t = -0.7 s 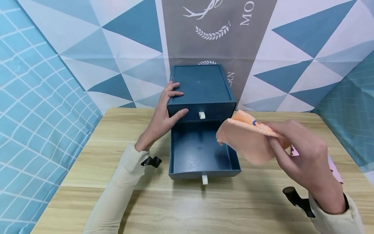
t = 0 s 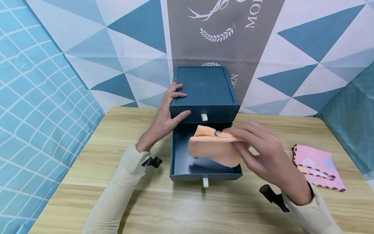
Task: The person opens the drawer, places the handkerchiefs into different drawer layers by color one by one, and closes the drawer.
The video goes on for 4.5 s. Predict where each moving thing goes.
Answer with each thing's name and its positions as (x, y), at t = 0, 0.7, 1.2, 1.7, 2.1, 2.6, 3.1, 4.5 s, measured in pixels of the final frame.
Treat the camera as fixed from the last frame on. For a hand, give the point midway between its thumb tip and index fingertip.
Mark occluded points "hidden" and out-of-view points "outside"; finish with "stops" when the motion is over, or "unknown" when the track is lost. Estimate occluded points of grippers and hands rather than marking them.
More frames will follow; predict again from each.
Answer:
orange handkerchief: (215, 147) (207, 153) stops
blue drawer with white tab: (203, 164) (203, 164) (203, 164) (203, 164) (203, 164) (203, 164) (203, 164) (205, 156)
right hand: (226, 139) (210, 141) (208, 141) (206, 140) (210, 139) (217, 149) (205, 207) (190, 182)

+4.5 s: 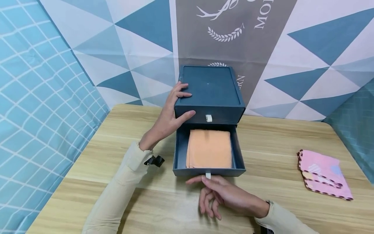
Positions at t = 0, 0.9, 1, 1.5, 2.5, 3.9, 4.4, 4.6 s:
blue drawer with white tab: (209, 158) (207, 146) (207, 145) (207, 137) (206, 130) stops
blue drawer with white tab: hidden hidden hidden hidden (193, 143) (203, 143) (204, 147) (204, 149)
right hand: (192, 183) (191, 160) (191, 158) (191, 148) (191, 137) (196, 154) (197, 163) (197, 166)

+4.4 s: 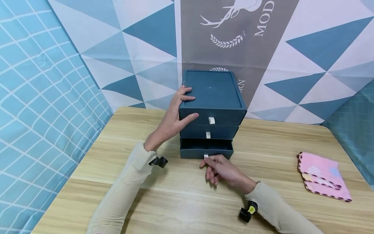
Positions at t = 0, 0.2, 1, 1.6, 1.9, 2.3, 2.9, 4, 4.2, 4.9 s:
blue drawer with white tab: (206, 149) (206, 151) (208, 160) (209, 164) (213, 166) stops
right hand: (199, 165) (199, 168) (201, 187) (202, 198) (207, 206) (233, 189) (293, 140) (319, 155) (318, 158) (316, 162)

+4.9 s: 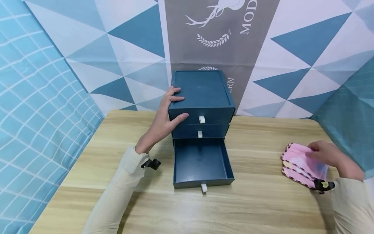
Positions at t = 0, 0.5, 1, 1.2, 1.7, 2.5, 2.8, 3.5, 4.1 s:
pink patterned handkerchief: (304, 166) (295, 160) (291, 154) (286, 152) (271, 152) (230, 150) (212, 157) (199, 161) (197, 157)
right hand: (306, 155) (301, 146) (297, 140) (293, 139) (280, 141) (237, 143) (217, 149) (195, 151) (200, 175)

